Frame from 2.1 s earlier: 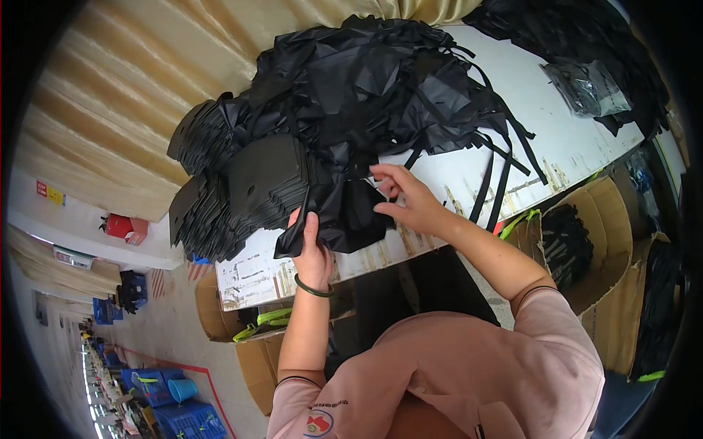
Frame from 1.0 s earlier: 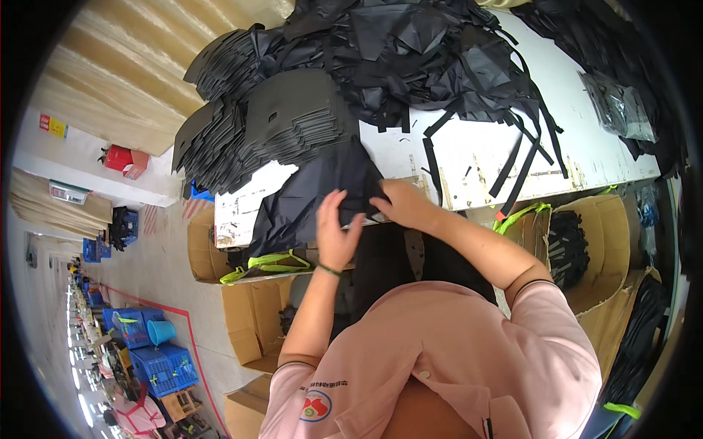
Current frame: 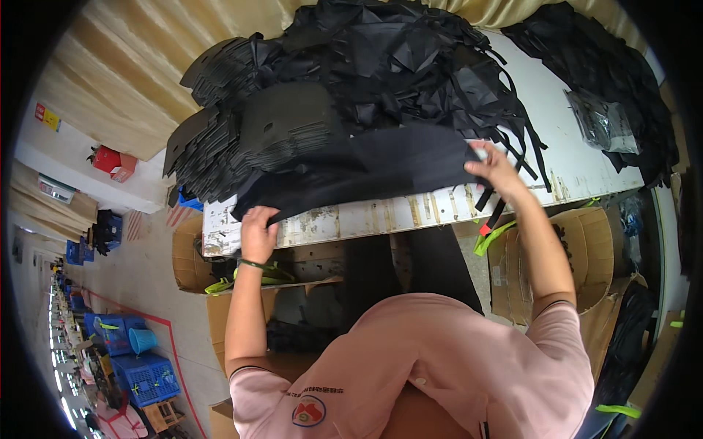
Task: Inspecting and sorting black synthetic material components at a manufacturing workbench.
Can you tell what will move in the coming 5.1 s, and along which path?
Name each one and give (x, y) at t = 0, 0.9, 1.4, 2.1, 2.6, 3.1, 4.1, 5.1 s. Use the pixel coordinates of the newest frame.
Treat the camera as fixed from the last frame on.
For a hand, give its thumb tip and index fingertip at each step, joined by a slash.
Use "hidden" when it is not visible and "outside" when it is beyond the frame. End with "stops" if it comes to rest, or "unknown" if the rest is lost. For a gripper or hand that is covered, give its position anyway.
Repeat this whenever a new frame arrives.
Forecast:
black fabric piece with strap: (357, 170) (363, 197) (361, 201) (393, 192) (341, 197) stops
dark gray slotted foam panel: (283, 112) (283, 112) (282, 111) (332, 127) (364, 151) (412, 193) (409, 190) (417, 193)
left hand: (276, 225)/(276, 215) (241, 217)/(250, 205) (278, 151)/(267, 121) (312, 183)/(307, 158) (318, 208)/(309, 153) (231, 230)/(226, 224) (403, 217)/(407, 214) (410, 253)/(417, 213)
right hand: (467, 166)/(469, 147) (424, 238)/(408, 200) (336, 181)/(330, 178) (324, 179)/(326, 181) (396, 168)/(387, 152) (447, 199)/(454, 189) (446, 201)/(456, 186) (469, 85)/(472, 85)

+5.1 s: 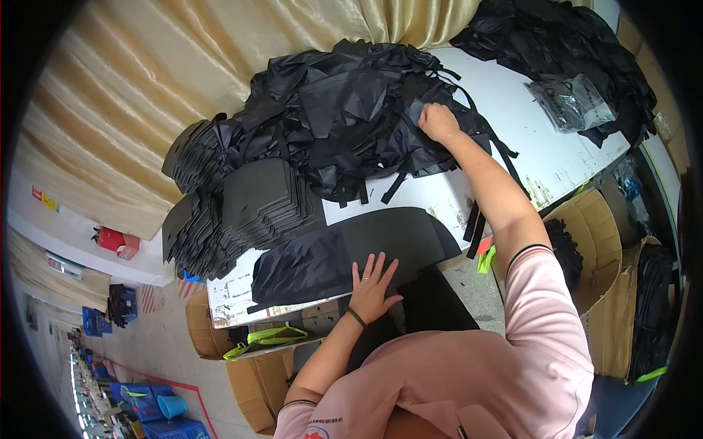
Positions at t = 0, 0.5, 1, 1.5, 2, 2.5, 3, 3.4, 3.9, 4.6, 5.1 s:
black fabric piece with strap: (434, 119) (431, 121) (330, 141) (315, 125) (346, 258) (344, 260) (327, 267) (307, 278) (317, 279) (315, 273) (320, 276)
dark gray slotted foam panel: (256, 189) (256, 189) (256, 189) (256, 189) (256, 189) (256, 189) (256, 189) (256, 189) (256, 189) (252, 193) (284, 169)
left hand: (396, 300)/(392, 263) (398, 301)/(395, 265) (353, 185)/(320, 151) (287, 252)/(280, 251) (260, 298)/(259, 292) (256, 303)/(254, 297) (238, 303)/(235, 291) (263, 297)/(269, 286) (288, 242)/(274, 218) (258, 230)/(247, 213) (266, 236)/(260, 213)
right hand: (416, 119)/(420, 118) (423, 147)/(430, 137) (262, 96)/(295, 88) (388, 34)/(384, 36) (440, 236)/(444, 238) (408, 306)/(381, 277) unknown

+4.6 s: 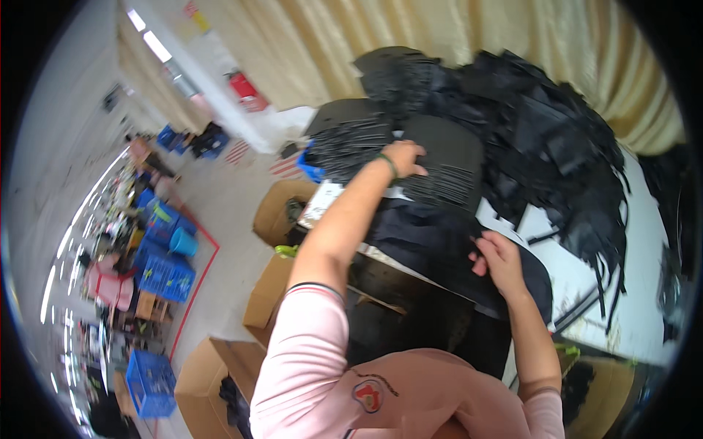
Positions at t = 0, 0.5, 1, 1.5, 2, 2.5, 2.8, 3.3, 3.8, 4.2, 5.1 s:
black fabric piece with strap: (450, 250) (452, 259) (453, 274) (458, 280) (470, 250) stops
dark gray slotted foam panel: (442, 143) (519, 158) (522, 207) (529, 213) (515, 241) (495, 215) (487, 242) (508, 276) (506, 276) (505, 275) (520, 283)
left hand: (425, 176)/(424, 154) (462, 193)/(477, 172) (469, 232)/(489, 210) (471, 240)/(490, 216) (459, 247)/(485, 232) (433, 241)/(472, 224) (378, 205)/(375, 188) (363, 229)/(360, 225) (489, 293)/(497, 294) (487, 296)/(494, 290) (473, 326)/(503, 298)
right hand: (482, 242)/(477, 241) (488, 225)/(484, 226) (490, 238)/(486, 236) (496, 245)/(493, 243) (475, 254)/(483, 235) (539, 269)/(528, 237) (524, 278)/(528, 269) (536, 300)/(543, 293) (537, 298)/(540, 291) (531, 302)/(539, 291) (578, 254)/(589, 251)

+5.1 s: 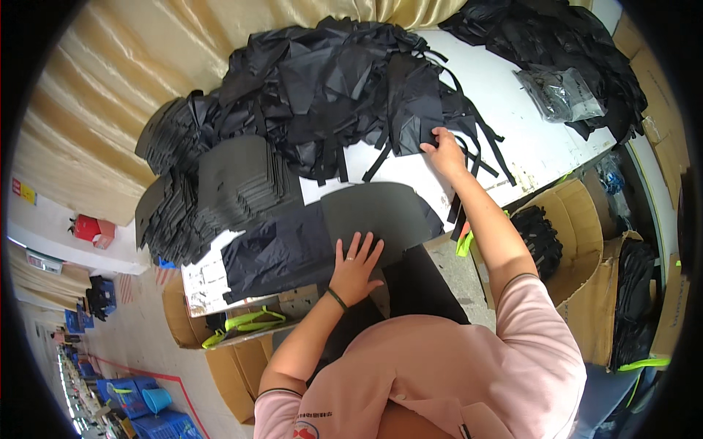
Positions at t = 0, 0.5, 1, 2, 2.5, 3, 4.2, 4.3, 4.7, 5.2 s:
black fabric piece with strap: (415, 115) (352, 158) (332, 212) (285, 276) (330, 175) (318, 223) (295, 245) (287, 254) (285, 255) (259, 260)
dark gray slotted foam panel: (233, 169) (233, 169) (233, 169) (233, 169) (233, 169) (233, 169) (233, 169) (233, 169) (222, 170) (325, 185)
left hand: (380, 284)/(382, 244) (338, 231)/(337, 209) (302, 223)/(301, 215) (346, 239)/(346, 207) (261, 217)/(252, 205) (223, 289)/(221, 273) (256, 230)/(253, 227) (233, 215)/(215, 194) (223, 197)/(218, 181) (293, 248)/(296, 210)
right hand: (422, 151)/(431, 139) (362, 226)/(358, 223) (349, 240)/(336, 191) (245, 94)/(220, 82) outside (439, 200)/(431, 199) (314, 238)/(313, 244) (311, 246)/(312, 254) (326, 247)/(323, 250) (313, 213)/(307, 208)

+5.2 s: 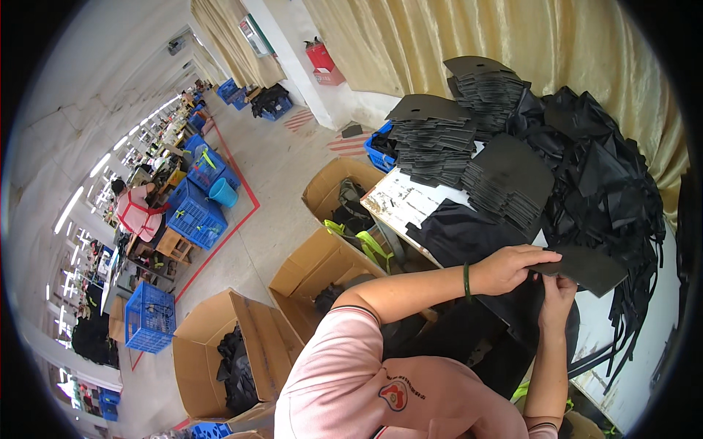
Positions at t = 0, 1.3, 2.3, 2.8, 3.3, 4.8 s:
dark gray slotted foam panel: (577, 267) (545, 317) (547, 308) (543, 322) stops
black fabric piece with strap: hidden hidden hidden (618, 188) (615, 184) (624, 246)
left hand: (522, 274)/(557, 261) (469, 259)/(470, 262) (510, 338)/(515, 353) (499, 352)/(533, 330) (498, 359)/(531, 336) (590, 258)/(594, 234)
right hand: (547, 269)/(547, 262) (560, 339)/(565, 338) (557, 336)/(567, 330) (599, 255)/(607, 248) (613, 217)/(616, 204) (645, 188)/(644, 174)

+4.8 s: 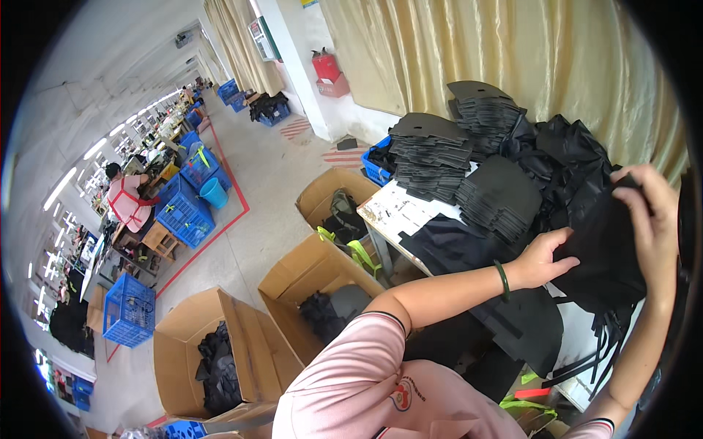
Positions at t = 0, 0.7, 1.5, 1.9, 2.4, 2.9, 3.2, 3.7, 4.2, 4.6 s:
black fabric piece with strap: (604, 247) (579, 267) (502, 264) (507, 293) (496, 289) (501, 278) (486, 269) (486, 269) (496, 277) (515, 286)
dark gray slotted foam panel: (502, 187) (502, 187) (502, 187) (502, 187) (502, 187) (502, 187) (509, 188) (512, 190) (544, 169) (545, 232)
left hand: (574, 266)/(578, 244) (495, 245)/(496, 235) (428, 233)/(438, 230) (417, 255)/(431, 253) (396, 235)/(411, 231) (499, 224)/(512, 201) (483, 212)/(493, 192) (484, 213)/(495, 196) (510, 192)/(518, 178) (503, 254)/(514, 234)
right hand: (623, 198)/(622, 187) (676, 234)/(676, 225) (573, 345)/(572, 338) (542, 363)/(548, 359) (494, 366)/(512, 331) (496, 277)/(496, 268) (506, 285)/(503, 279) (503, 285)/(502, 286) (519, 272)/(521, 271) (514, 262)/(517, 260)

